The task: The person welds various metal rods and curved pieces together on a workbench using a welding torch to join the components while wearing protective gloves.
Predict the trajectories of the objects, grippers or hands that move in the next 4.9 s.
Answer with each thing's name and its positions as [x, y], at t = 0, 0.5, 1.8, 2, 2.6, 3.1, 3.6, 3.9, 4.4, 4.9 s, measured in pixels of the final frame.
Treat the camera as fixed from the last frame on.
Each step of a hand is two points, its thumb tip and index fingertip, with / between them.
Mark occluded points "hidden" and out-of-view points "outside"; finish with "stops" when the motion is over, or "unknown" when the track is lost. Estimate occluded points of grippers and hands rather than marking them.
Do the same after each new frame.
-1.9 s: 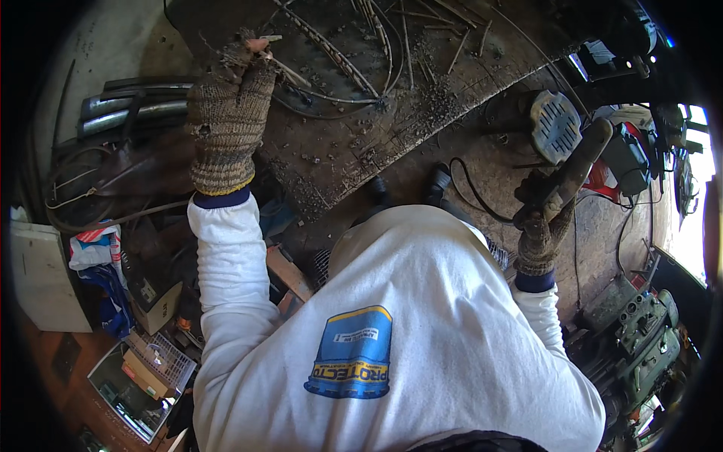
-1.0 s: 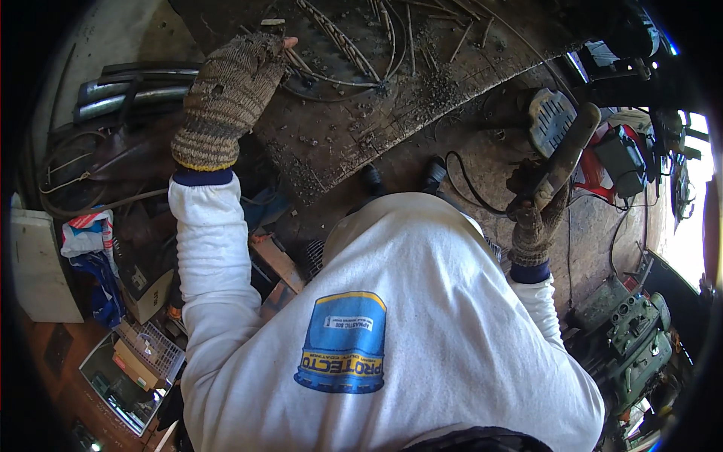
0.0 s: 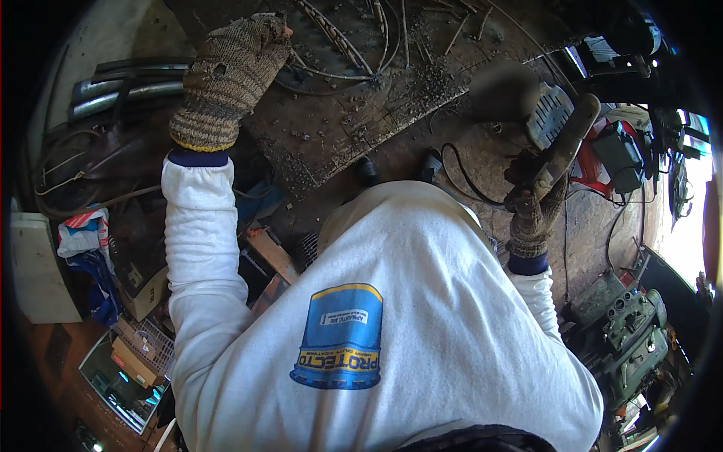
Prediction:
welding electrode holder with electrode: [567, 145] [567, 145] [477, 190] [456, 188] [450, 186] [450, 183] [450, 181] stops
right hand: [530, 195]/[546, 151] [527, 198]/[549, 152] [436, 258]/[481, 185] [424, 251]/[469, 181] [416, 248]/[470, 176] [417, 244]/[476, 173] stops

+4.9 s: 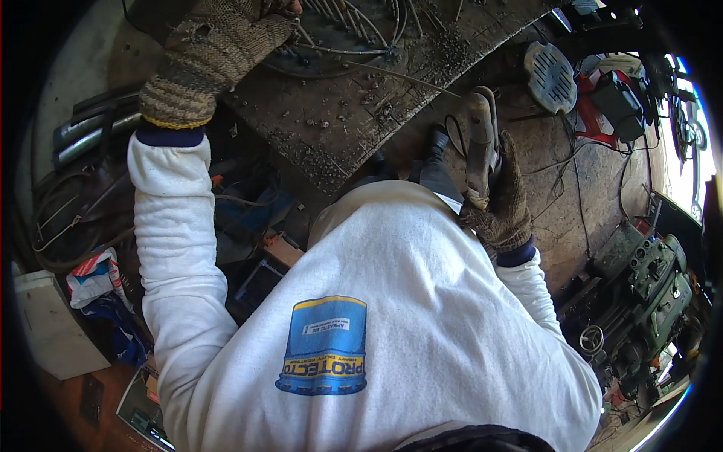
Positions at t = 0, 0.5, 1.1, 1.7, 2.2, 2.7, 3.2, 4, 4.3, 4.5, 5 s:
welding electrode holder with electrode: [480, 146] [495, 143] [503, 153] [505, 150] [501, 150] [500, 145] stops
short straight metal rod: [306, 36] [286, 103] [280, 81] [271, 44] [298, 27] [299, 31] [295, 38] [304, 40] stops
left hand: [285, 16]/[285, 5] [253, 132]/[249, 125] [302, 89]/[291, 72] [223, 41]/[226, 25] [271, 25]/[273, 4] [284, 30]/[286, 5] [281, 35]/[282, 8] [278, 22]/[283, 4] [282, 13]/outside [285, 17]/[284, 1] [295, 20]/[297, 4]
right hand: [459, 218]/[501, 136] [472, 215]/[509, 135] [482, 221]/[516, 142] [489, 221]/[518, 143] [485, 222]/[515, 143] [483, 216]/[514, 139] [483, 214]/[516, 137] [485, 217]/[515, 139] stops

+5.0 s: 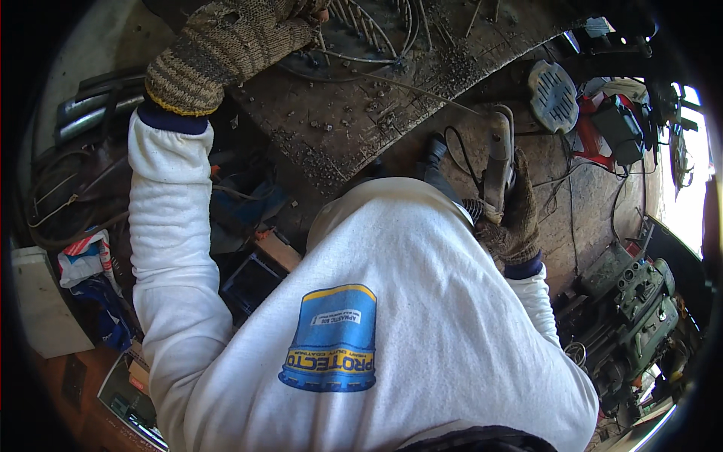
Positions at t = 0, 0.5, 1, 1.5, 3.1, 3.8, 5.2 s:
welding electrode holder with electrode: [498, 159] [497, 160] [496, 162] [495, 162] [497, 159] [481, 152] [470, 140]
left hand: [313, 22]/[317, 6] [305, 19]/[303, 3] [307, 18]/[307, 2] [304, 18]/[310, 7] [309, 17]/[311, 8] [309, 13]/[308, 5] [300, 15]/outside
right hand: [479, 231]/[513, 153] [476, 231]/[511, 155] [476, 234]/[510, 155] [478, 231]/[510, 154] [476, 229]/[507, 152] [461, 221]/[503, 144] [455, 216]/[495, 133]

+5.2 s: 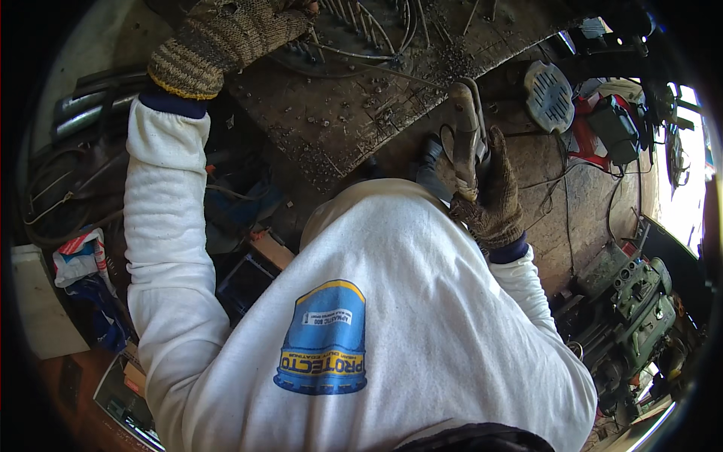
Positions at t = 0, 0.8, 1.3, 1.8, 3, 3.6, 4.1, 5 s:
welding electrode holder with electrode: [467, 137] [460, 135] [455, 137] [455, 137] [450, 149] [444, 147] [442, 145] [447, 152]
left hand: [300, 10]/outside [309, 11]/outside [305, 1]/outside outside [305, 15]/outside [305, 5]/outside outside [317, 3]/outside
right hand: [452, 212]/[491, 131] [447, 207]/[485, 128] [440, 204]/[494, 126] [440, 205]/[491, 129] [446, 206]/[493, 124] [446, 201]/[497, 118] [443, 191]/[467, 134] [443, 201]/[503, 125]

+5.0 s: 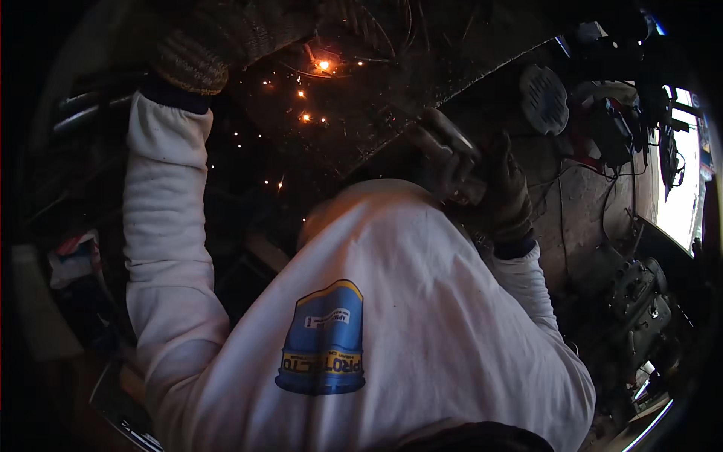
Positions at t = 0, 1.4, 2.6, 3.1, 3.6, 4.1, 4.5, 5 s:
welding electrode holder with electrode: [445, 153] [443, 141] [464, 131] [456, 128] [453, 128] [452, 153] [479, 160] [542, 182]
left hand: [324, 4]/outside outside [306, 6]/outside [297, 8]/outside outside [306, 16]/outside [295, 7]/outside [307, 9]/outside
right hand: [441, 201]/[500, 127] [438, 194]/[452, 138] [449, 177]/[481, 124] [447, 186]/[469, 125] [439, 202]/[480, 127] [441, 209]/[489, 132] [456, 229]/[504, 143] [499, 238]/[537, 171]

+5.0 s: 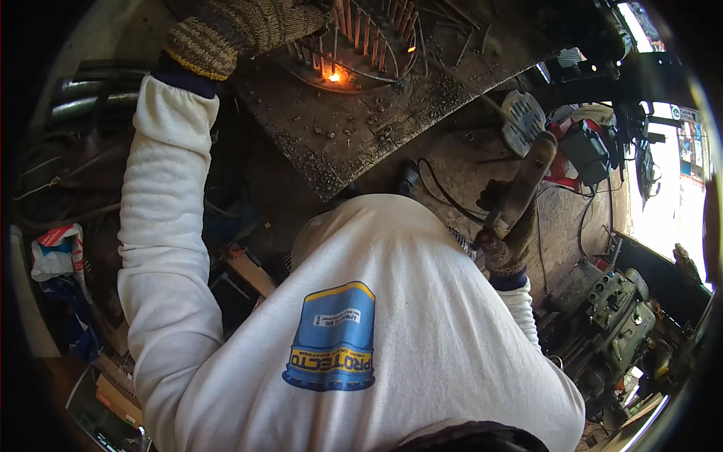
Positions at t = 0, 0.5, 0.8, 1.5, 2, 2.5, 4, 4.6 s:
welding electrode holder with electrode: [522, 186] [550, 182] [549, 178] [551, 177] [554, 170] [560, 171] [568, 123] [570, 92]
left hand: [329, 22]/[343, 4] [344, 27]/[359, 10] [340, 27]/[356, 10] [338, 25]/[355, 9] [331, 26]/[349, 11] [269, 29]/[280, 5] [400, 169]/[397, 148] [447, 67]/[426, 55]
right hand: [485, 238]/[517, 178] [509, 229]/[538, 177] [506, 228]/[535, 175] [508, 227]/[534, 175] [513, 221]/[536, 169] [523, 217]/[539, 170] [550, 160]/[542, 125] [562, 121]/[557, 91]

